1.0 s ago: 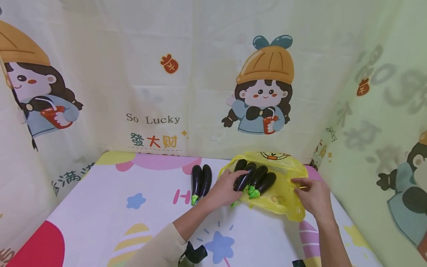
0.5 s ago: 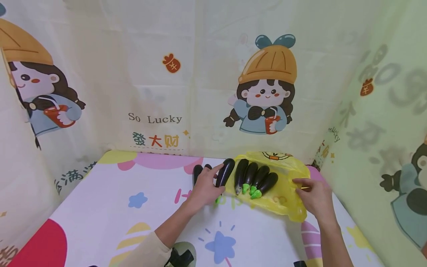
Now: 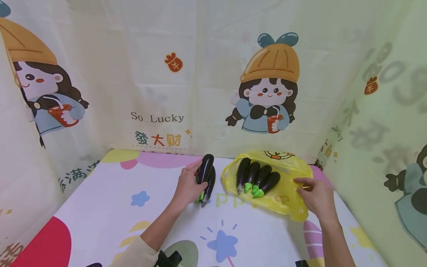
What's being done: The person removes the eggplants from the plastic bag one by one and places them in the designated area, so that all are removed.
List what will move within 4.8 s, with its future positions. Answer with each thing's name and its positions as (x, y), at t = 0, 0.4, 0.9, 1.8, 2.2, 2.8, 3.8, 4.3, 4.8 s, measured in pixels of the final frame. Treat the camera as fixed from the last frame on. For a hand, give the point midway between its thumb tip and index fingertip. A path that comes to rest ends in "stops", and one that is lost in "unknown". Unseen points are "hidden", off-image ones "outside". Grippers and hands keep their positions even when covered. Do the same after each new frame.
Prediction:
dark purple eggplant with green stem: (205, 170) (194, 169) (188, 173) (188, 177) (186, 178) (189, 179) stops
left hand: (203, 173) (191, 171) (187, 176) (186, 177) (185, 179) (188, 177) (191, 179) stops

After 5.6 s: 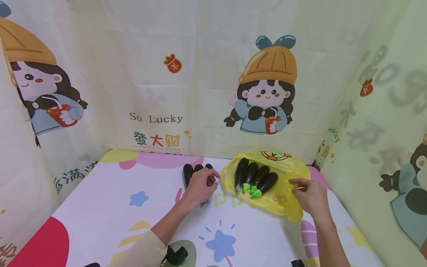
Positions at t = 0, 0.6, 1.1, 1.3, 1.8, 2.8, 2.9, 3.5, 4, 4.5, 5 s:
left hand: (218, 182) (233, 184) (244, 186) (251, 186) (265, 186) (271, 189) (272, 190) (273, 190) (274, 191) (272, 187) (265, 189)

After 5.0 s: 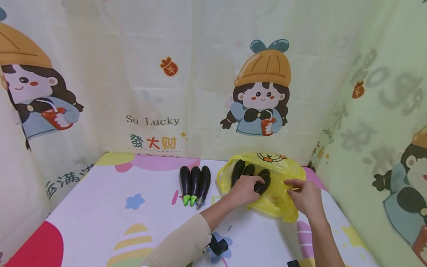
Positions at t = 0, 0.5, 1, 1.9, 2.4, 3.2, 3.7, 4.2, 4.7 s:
dark purple eggplant with green stem: (262, 185) (254, 187) (243, 187) (211, 179) (195, 174) (181, 172) (174, 178) (175, 182) (175, 183)
left hand: (261, 190) (254, 193) (242, 193) (212, 184) (196, 178) (181, 175) (174, 179) (174, 183) (174, 184)

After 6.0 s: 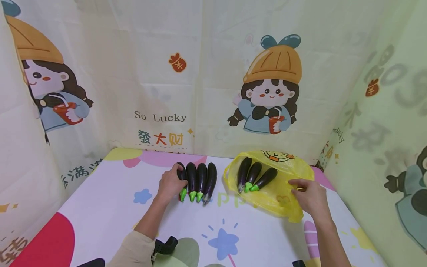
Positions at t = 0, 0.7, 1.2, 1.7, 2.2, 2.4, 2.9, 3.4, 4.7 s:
left hand: (182, 177) (182, 177) (183, 177) (183, 176) (189, 174) (195, 175) (217, 178) (240, 182) (267, 180)

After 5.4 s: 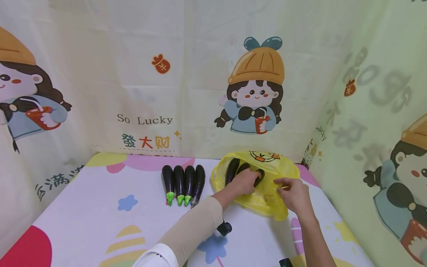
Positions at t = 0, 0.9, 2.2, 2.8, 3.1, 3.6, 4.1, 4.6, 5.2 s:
dark purple eggplant with green stem: (257, 179) (260, 182) (260, 181) (254, 183) (250, 185) (241, 187) (229, 186) (215, 184) (198, 181)
left hand: (258, 184) (263, 190) (262, 191) (255, 192) (251, 194) (242, 196) (231, 195) (217, 192) (201, 189)

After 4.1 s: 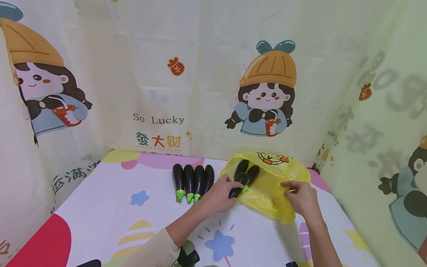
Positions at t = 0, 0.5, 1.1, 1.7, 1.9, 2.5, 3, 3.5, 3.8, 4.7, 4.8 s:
dark purple eggplant with green stem: (238, 186) (224, 183) (208, 179) (196, 174) (194, 174) (189, 173) (183, 172) (179, 173) (175, 173) (169, 179) (169, 179)
left hand: (239, 195) (226, 191) (210, 187) (199, 181) (197, 181) (192, 180) (187, 178) (181, 177) (178, 177) (171, 180) (171, 180)

